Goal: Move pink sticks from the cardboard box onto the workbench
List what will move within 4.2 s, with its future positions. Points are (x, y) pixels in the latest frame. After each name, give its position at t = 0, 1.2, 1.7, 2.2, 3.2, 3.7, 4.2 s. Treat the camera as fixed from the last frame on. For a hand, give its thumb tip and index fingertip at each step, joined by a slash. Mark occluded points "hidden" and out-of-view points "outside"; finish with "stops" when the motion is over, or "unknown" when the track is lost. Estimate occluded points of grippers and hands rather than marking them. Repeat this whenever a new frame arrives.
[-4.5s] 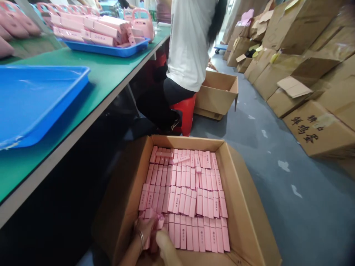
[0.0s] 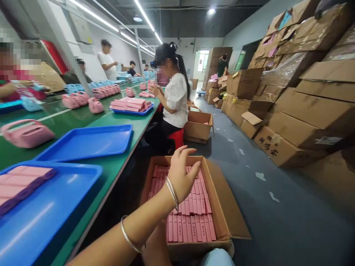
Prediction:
bunch of pink sticks: hidden (177, 204) (176, 206) (174, 215) (173, 221) stops
right hand: (143, 218)/(144, 215) (182, 203)/(184, 202) (179, 202)/(179, 202) (174, 208)/(175, 206) (173, 213)/(178, 212) unknown

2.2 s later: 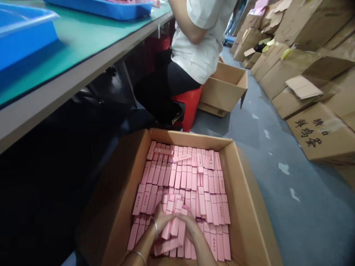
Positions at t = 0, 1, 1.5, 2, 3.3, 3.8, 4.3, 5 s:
bunch of pink sticks: (173, 222) (171, 235) (168, 234) (170, 229) hidden hidden hidden hidden
left hand: (175, 212)/(171, 202) (176, 233)/(176, 229) (172, 227)/(174, 224) (170, 224)/(172, 228) unknown
right hand: (174, 213)/(176, 208) (173, 225)/(179, 217) unknown

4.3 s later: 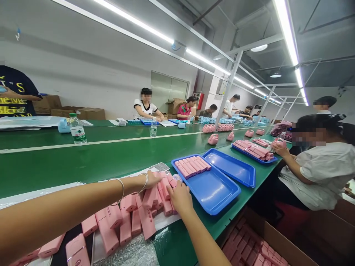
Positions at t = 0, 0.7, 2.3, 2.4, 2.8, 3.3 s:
left hand: (160, 177)/(152, 174) (172, 173)/(167, 171) outside/(227, 255) outside/(228, 254) outside/(239, 263) outside/(236, 258)
right hand: (169, 185)/(176, 183) (176, 191)/(175, 184) outside outside outside outside

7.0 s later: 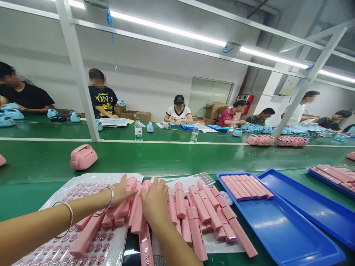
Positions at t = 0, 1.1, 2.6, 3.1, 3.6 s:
left hand: (137, 189)/(124, 175) (128, 231)/(131, 209) outside/(141, 247) unknown
right hand: (144, 190)/(156, 178) (139, 227)/(146, 210) unknown

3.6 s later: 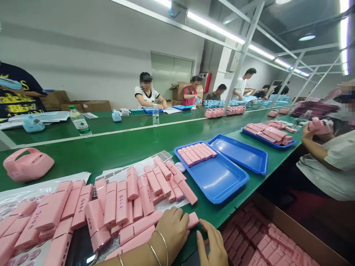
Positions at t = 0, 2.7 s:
left hand: (184, 229)/(187, 223) (274, 247)/(273, 243)
right hand: (201, 234)/(200, 222) (281, 255)/(279, 254)

